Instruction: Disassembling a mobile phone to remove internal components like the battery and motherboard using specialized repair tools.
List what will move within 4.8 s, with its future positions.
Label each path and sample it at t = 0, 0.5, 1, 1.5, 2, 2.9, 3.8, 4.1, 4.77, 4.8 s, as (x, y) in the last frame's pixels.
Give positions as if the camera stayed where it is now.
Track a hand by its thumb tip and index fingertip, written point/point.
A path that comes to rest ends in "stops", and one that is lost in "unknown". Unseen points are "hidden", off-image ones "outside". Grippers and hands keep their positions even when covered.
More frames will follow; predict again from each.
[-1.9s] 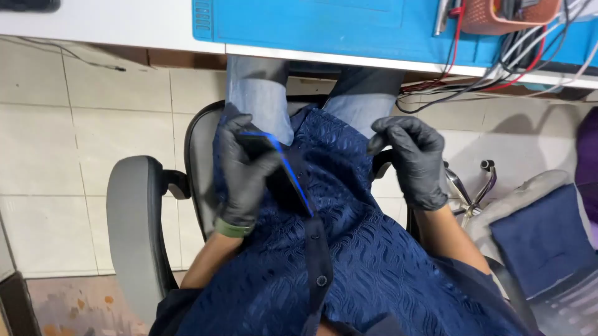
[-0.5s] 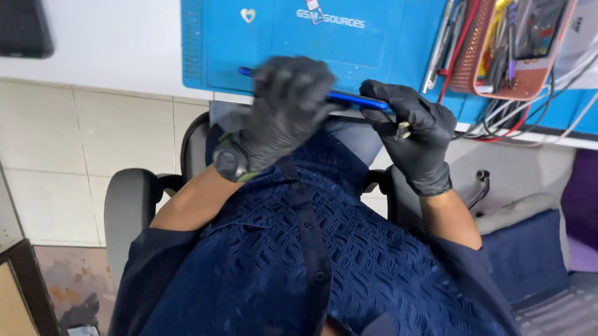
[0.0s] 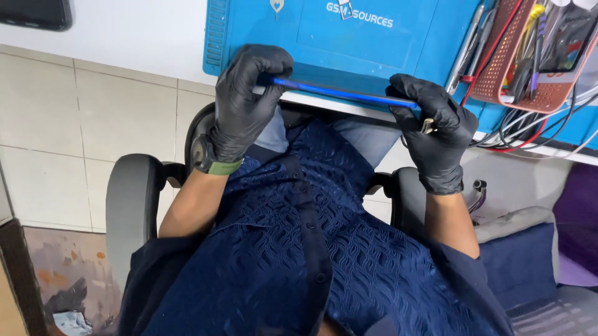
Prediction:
smartphone body: (336, 95) (338, 94) (344, 96) (347, 99) (348, 98) (318, 84) (316, 80) (344, 74) (365, 72) (366, 70)
blue phone back cover: (336, 91) (338, 92) (346, 93) (349, 96) (350, 95) (318, 81) (317, 76) (345, 71) (366, 94) (367, 88)
cream-handled pry blade: (427, 125) (411, 125) (422, 111) (416, 112) (411, 112) (516, 84) (515, 110) (492, 110) (438, 110) (428, 108)
left hand: (282, 73)/(279, 68) (302, 80)/(284, 73) (339, 95)/(346, 79) (342, 99)/(349, 91) (340, 106)/(350, 93) (345, 97)/(355, 85) (348, 89)/(355, 70) (386, 73)/(386, 75) (356, 92)/(326, 107) (360, 93)/(331, 107)
right hand: (393, 99)/(405, 89) (383, 98)/(394, 87) (385, 119)/(413, 71) (387, 101)/(386, 73) (369, 99)/(375, 81) (368, 92)/(384, 91) (375, 83)/(398, 97) (493, 51)/(479, 55) (445, 110)/(426, 100) (433, 113)/(420, 101)

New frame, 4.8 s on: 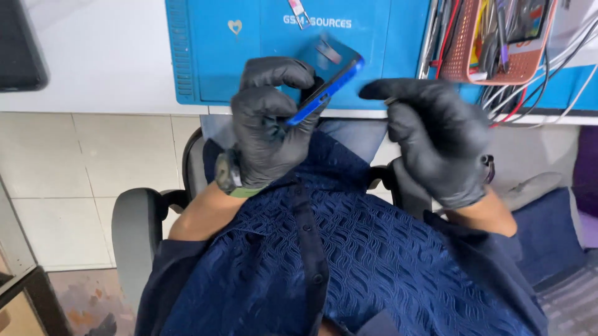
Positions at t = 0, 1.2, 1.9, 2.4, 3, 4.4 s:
smartphone body: (322, 75) (306, 71) (297, 53) (273, 40) (284, 40) (269, 38)
blue phone back cover: (327, 91) (305, 64) (296, 46) (274, 32) (286, 32) (272, 27)
cream-handled pry blade: (392, 100) hidden hidden (489, 102) (326, 27) hidden
left hand: (321, 97)/(296, 116) (345, 70)/(288, 82) (317, 47)/(292, 38) (309, 32)/(279, 38) (323, 30)/(294, 46) (296, 29)/(290, 44)
right hand: (397, 105)/(385, 94) (357, 58)/(338, 55) (360, 44)/(336, 32) (324, 25)/(313, 15) (350, 25)/(344, 19) (318, 37)/(323, 26)

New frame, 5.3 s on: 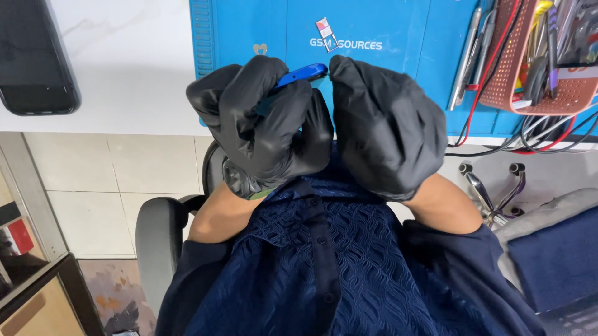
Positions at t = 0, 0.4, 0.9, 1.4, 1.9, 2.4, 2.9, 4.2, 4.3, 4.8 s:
smartphone body: (294, 82) (303, 80) (211, 90) (189, 90) (188, 89) (229, 109) (308, 248) (287, 259) (288, 257) (287, 248)
blue phone back cover: (299, 74) (307, 72) (203, 71) (184, 71) (177, 50) (247, 88) (323, 248) (303, 258) (303, 256) (303, 248)
left hand: (316, 64)/(319, 69) (305, 69)/(314, 66) (205, 92)/(185, 88) (199, 90)/(171, 95) (186, 39)/(144, 66) (199, 55)/(159, 81) (329, 202)/(310, 193) (288, 213)/(275, 215) (292, 214)/(278, 205) (302, 198)/(271, 200)
right hand: (337, 75)/(338, 68) (354, 81)/(353, 79) (253, 91)/(252, 83) (256, 89)/(240, 64) (263, 73)/(273, 88) (324, 113)/(326, 107) outside (310, 211)/(296, 218) (298, 211)/(294, 218) (309, 224)/(301, 224)

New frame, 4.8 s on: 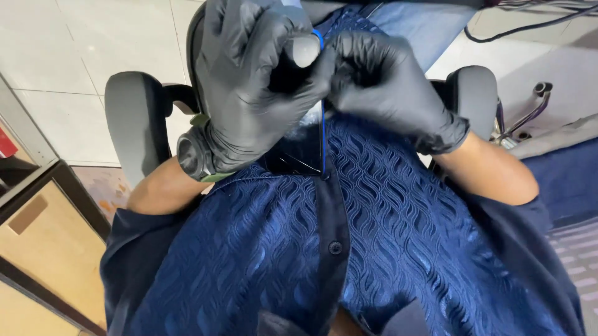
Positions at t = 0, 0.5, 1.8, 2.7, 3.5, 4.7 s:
smartphone body: (301, 117) (290, 102) (225, 153) outside hidden outside
blue phone back cover: (323, 117) (311, 104) (231, 139) outside hidden outside
left hand: (328, 38)/(283, 24) (293, 42)/(274, 23) (151, 122)/(140, 134) outside unknown
right hand: (331, 89)/(321, 86) (321, 142)/(316, 134) (281, 157)/(256, 137) (247, 21)/outside unknown

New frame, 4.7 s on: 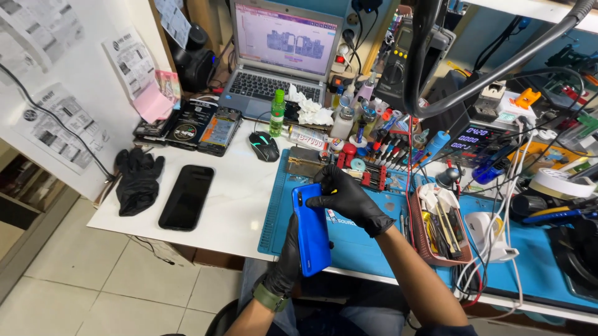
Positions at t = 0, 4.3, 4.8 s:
smartphone body: (309, 230) (331, 235) (331, 235)
left hand: (306, 202)/(323, 205) (297, 203)/(298, 185) (319, 187)/(319, 165)

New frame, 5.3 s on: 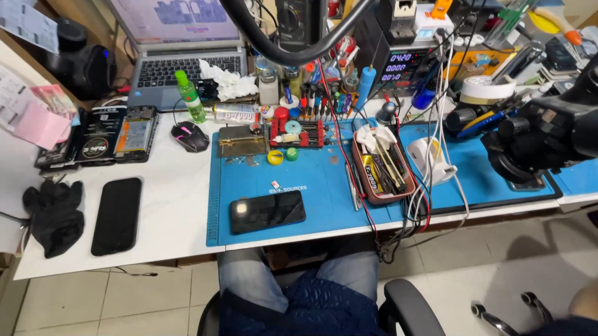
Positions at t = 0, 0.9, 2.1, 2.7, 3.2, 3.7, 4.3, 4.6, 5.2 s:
smartphone body: (267, 212) (279, 210) (289, 201) (279, 198) (264, 191) (253, 198) (187, 209) (189, 211) (195, 215)
blue phone back cover: hidden hidden (291, 199) (286, 193) (269, 189) (281, 183) (295, 186) (279, 218) (279, 218)
left hand: (249, 203)/(236, 180) (282, 231)/(270, 200) (306, 223)/(280, 183) (301, 219)/(270, 182) (280, 207)/(261, 175) (245, 211)/(251, 194) (157, 231)/(194, 200) (166, 228)/(200, 202) (186, 231)/(201, 210)

